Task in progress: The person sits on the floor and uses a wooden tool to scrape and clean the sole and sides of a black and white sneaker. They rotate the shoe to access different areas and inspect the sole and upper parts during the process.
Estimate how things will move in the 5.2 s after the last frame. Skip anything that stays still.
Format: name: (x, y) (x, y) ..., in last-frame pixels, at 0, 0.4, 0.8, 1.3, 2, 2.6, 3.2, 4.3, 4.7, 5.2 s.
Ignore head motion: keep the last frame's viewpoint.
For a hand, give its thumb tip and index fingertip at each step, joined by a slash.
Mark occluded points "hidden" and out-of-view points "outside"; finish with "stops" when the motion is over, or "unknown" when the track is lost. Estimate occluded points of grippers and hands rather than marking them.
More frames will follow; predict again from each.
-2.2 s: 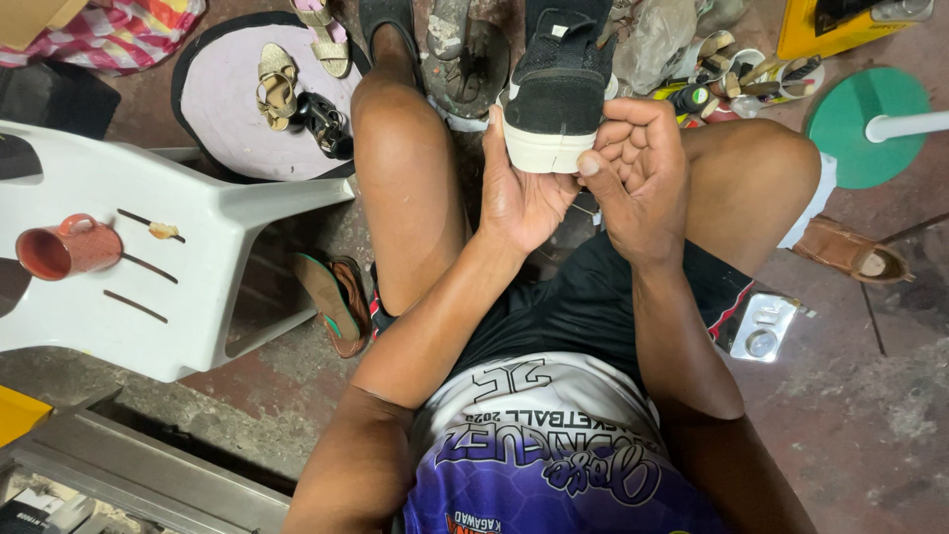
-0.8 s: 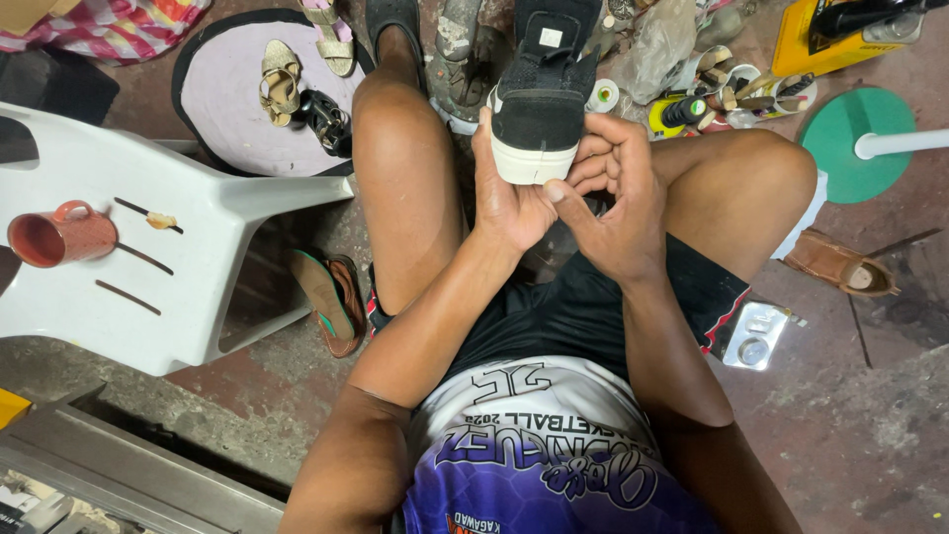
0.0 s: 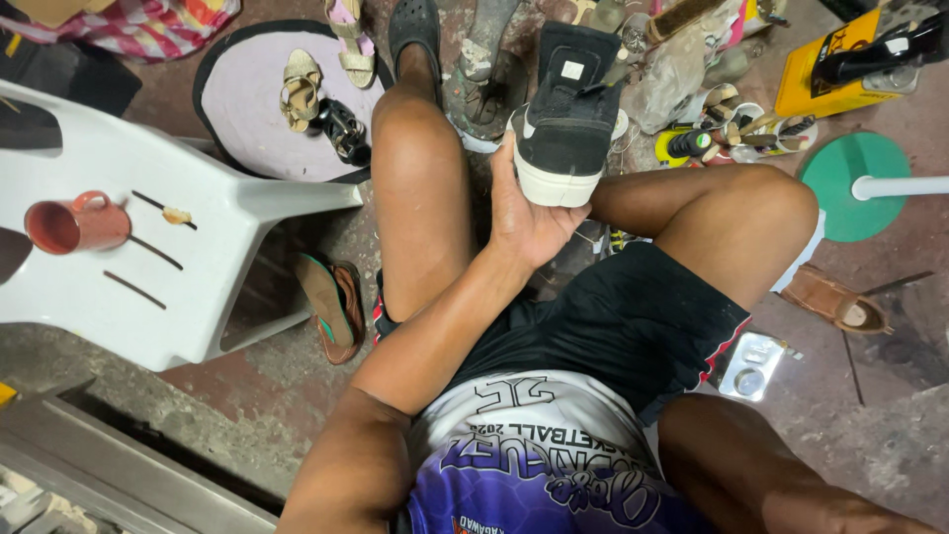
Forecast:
black and white sneaker: (568, 119) (561, 117) (562, 117) (560, 119) (559, 115) (557, 111) (557, 111) (537, 138) (533, 148) (553, 160)
left hand: (503, 130)/(566, 133) (499, 132)/(562, 129) (503, 129)/(559, 129) (502, 134)/(557, 129) (501, 125)/(559, 120) (496, 127)/(556, 121) (498, 128)/(551, 128) (489, 136)/(546, 150) (497, 148)/(561, 162) (504, 147)/(597, 157)
right hand: (729, 303)/(767, 282) (581, 187)/(587, 164) (568, 181)/(564, 161) (565, 188)/(577, 161) (580, 160)/(595, 158) (558, 175)/(584, 149) (549, 179)/(578, 150) (586, 205)/(592, 194) (505, 275)/(505, 271) (507, 269)/(510, 262)

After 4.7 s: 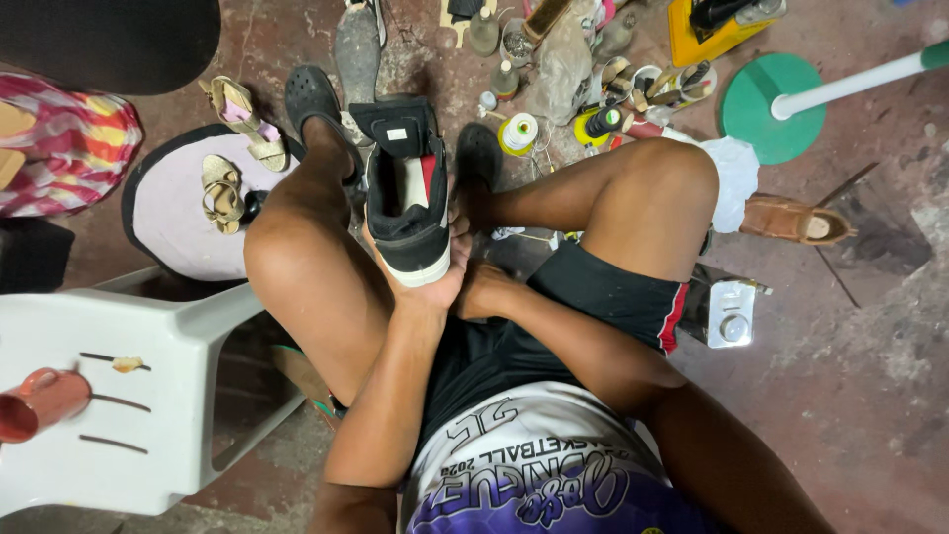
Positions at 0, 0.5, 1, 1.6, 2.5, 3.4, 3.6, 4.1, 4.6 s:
black and white sneaker: (405, 193) (420, 199) (416, 217) (351, 226) (290, 255) (369, 180) (393, 181) (438, 147) outside
left hand: (372, 206)/(437, 195) (367, 208)/(460, 181) (361, 227)/(472, 193) (389, 229)/(424, 198) (334, 248)/(365, 204) (393, 231)/(375, 197) (429, 231)/(391, 198) (470, 243)/(395, 165) (359, 273)/(292, 238)
right hand: (455, 304)/(455, 299) (457, 297)/(459, 288) (452, 303)/(449, 284) (433, 318)/(442, 294) (431, 307)/(434, 283) (491, 256)/(475, 178) (484, 256)/(478, 180) (521, 213)/(479, 188) (684, 64)/(653, 18)

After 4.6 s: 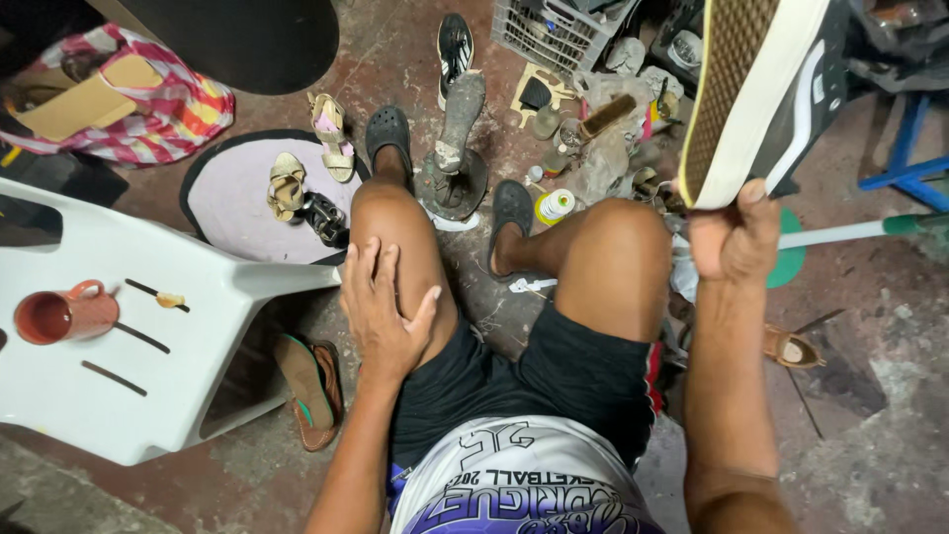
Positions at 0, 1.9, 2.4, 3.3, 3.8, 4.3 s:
black and white sneaker: (764, 92) (481, 117) stops
black and white sneaker: hidden hidden hidden (488, 68) (458, 205) (430, 246)
white strip of material: hidden hidden hidden (511, 60) (482, 202) (454, 243)
left hand: (434, 287)/(392, 241) (394, 244)/(338, 212) unknown

